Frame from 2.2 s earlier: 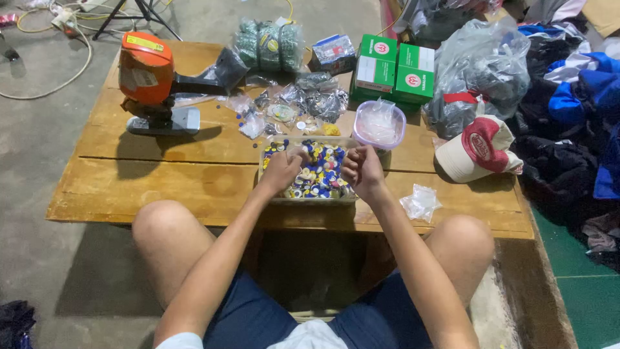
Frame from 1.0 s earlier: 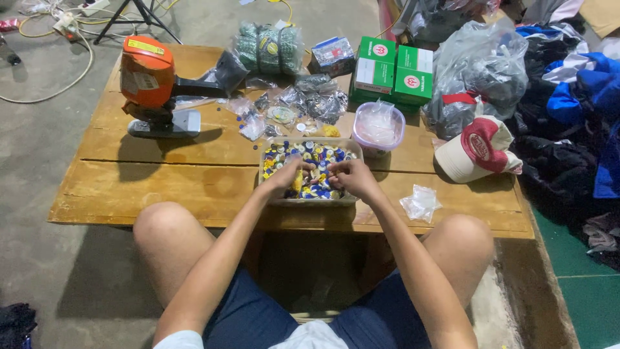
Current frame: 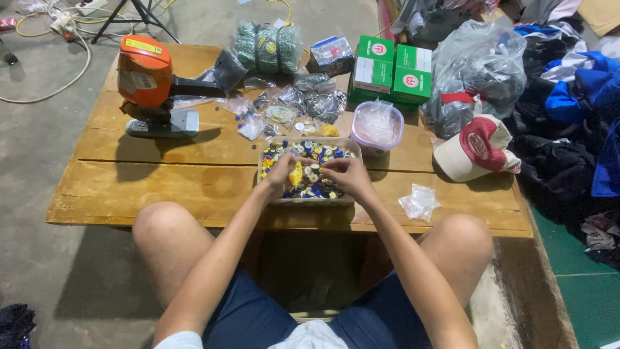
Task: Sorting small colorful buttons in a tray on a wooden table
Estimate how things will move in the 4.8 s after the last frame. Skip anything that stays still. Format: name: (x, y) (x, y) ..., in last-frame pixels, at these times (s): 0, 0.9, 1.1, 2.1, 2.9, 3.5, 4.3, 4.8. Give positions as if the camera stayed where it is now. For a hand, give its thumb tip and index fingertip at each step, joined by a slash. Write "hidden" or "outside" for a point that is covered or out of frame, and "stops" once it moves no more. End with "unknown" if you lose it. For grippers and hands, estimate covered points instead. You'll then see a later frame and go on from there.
small clear plastic bag of yellow buttons: (295, 172) (292, 156) (295, 156) (282, 157) (294, 176) stops
left hand: (295, 158)/(317, 162) (301, 155)/(309, 158) (303, 156)/(314, 174) (298, 168)/(292, 182) (301, 163)/(311, 165) (301, 166)/(315, 170) (297, 160)/(311, 162) (298, 159)/(312, 165)
right hand: (319, 173)/(321, 166) (345, 150)/(348, 159) (342, 150)/(340, 161) (337, 183)/(341, 179) (321, 169)/(320, 166) (311, 178)/(317, 177) (327, 161)/(325, 157) (310, 180)/(310, 173)

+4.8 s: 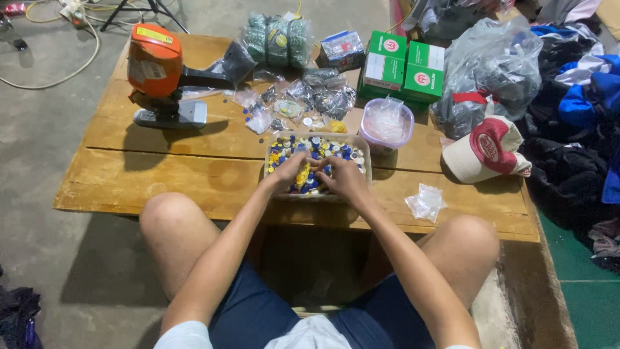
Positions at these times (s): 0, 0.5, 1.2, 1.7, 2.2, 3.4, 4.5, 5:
left hand: (306, 154)/(319, 161) (320, 169)/(312, 179) (305, 158)/(308, 164) (306, 160)/(310, 166) (303, 159)/(305, 164) (302, 162)/(305, 163) (302, 160)/(311, 163) (304, 162)/(310, 166)
right hand: (318, 176)/(318, 169) (326, 188)/(329, 184) (316, 181)/(315, 173) (314, 166)/(318, 163) (332, 157)/(323, 164) (317, 171)/(326, 173) (322, 166)/(325, 165) (314, 191)/(309, 182)

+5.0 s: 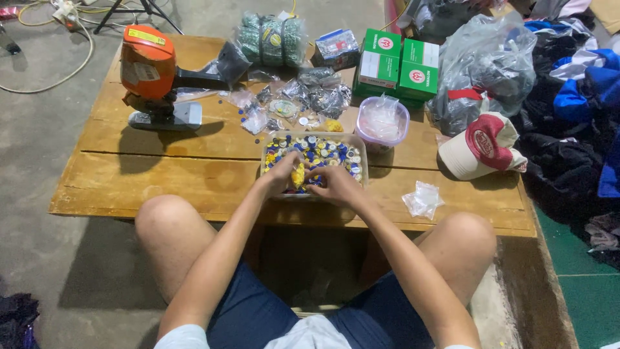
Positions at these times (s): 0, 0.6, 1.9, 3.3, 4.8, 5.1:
left hand: (300, 161)/(307, 165) (299, 159)/(306, 161) (298, 158)/(305, 162) (296, 157)/(304, 161) (320, 162)/(325, 167) (314, 152)/(321, 158)
right hand: (310, 190)/(306, 181) (310, 192)/(306, 184) (312, 186)/(307, 182) (311, 184)/(306, 177) (326, 154)/(322, 173) (330, 154)/(327, 163)

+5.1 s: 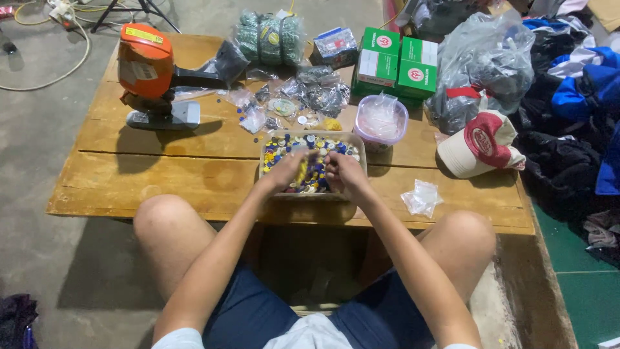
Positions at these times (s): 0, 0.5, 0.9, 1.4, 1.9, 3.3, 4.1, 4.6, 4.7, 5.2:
small clear plastic bag of yellow buttons: (302, 167) (308, 164) (314, 173) (317, 170) (317, 168) (315, 172) (314, 167) (315, 172) stops
left hand: (313, 151)/(320, 157) (328, 173)/(309, 157) (325, 192)/(318, 165) (323, 184)/(316, 166) (326, 181)/(314, 167) (319, 188)/(321, 164) (322, 180)/(320, 157) stops
right hand: (329, 154)/(326, 162) (339, 166)/(327, 158) (343, 166)/(328, 150) (330, 167)/(321, 153) (328, 172)/(322, 152) (317, 175)/(319, 161) (326, 159)/(334, 147) (323, 174)/(325, 161) (323, 176)/(326, 163) (319, 178)/(326, 166)

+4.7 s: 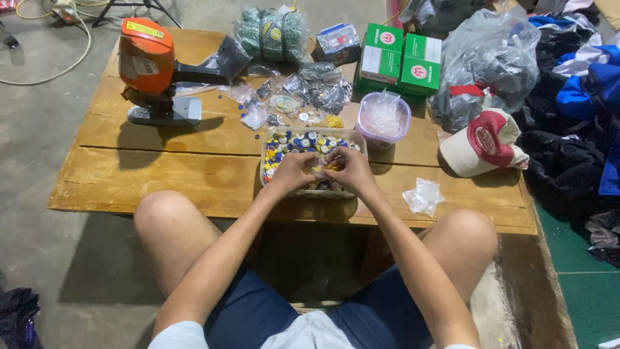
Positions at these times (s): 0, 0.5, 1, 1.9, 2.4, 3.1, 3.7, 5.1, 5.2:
small clear plastic bag of yellow buttons: (316, 169) (316, 170) (315, 165) (312, 160) (286, 140) (301, 154) (295, 152) (303, 151) (304, 152)
left hand: (322, 181)/(322, 162) (322, 180)/(321, 165) (325, 177)/(322, 158) (326, 170)/(322, 156) (303, 143)/(302, 139) (312, 160)/(314, 157) (307, 155)/(308, 160) (302, 161)/(306, 152) (302, 161)/(305, 149)
right hand: (324, 173)/(327, 160) (320, 175)/(327, 163) (334, 156)/(334, 147) (316, 163)/(322, 156) (325, 168)/(326, 169) (330, 168)/(321, 165) (330, 166)/(318, 161) (326, 162)/(322, 158) (326, 164)/(323, 160)

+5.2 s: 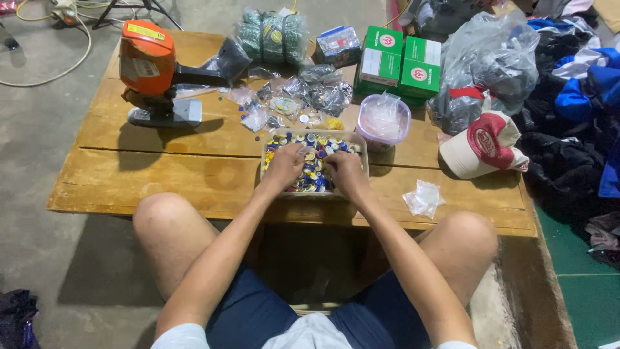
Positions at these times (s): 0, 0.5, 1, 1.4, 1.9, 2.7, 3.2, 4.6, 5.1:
small clear plastic bag of yellow buttons: (304, 153) (301, 159) (305, 161) (307, 163) (308, 165) (301, 160) (301, 157) (308, 168) (289, 162)
left hand: (302, 162)/(305, 151) (308, 166)/(306, 163) (305, 171)/(308, 163) (308, 169)/(311, 162) (309, 170)/(312, 163) (310, 169)/(311, 164) (315, 159)/(314, 153) (316, 177)/(320, 168) (295, 169)/(290, 169)
right hand: (325, 166)/(323, 162) (324, 170)/(320, 169) (317, 175)/(313, 171) (319, 175)/(315, 172) (326, 167)/(324, 163) (313, 176)/(311, 173) (313, 158)/(315, 155) (311, 166)/(307, 162) (336, 181)/(335, 181)

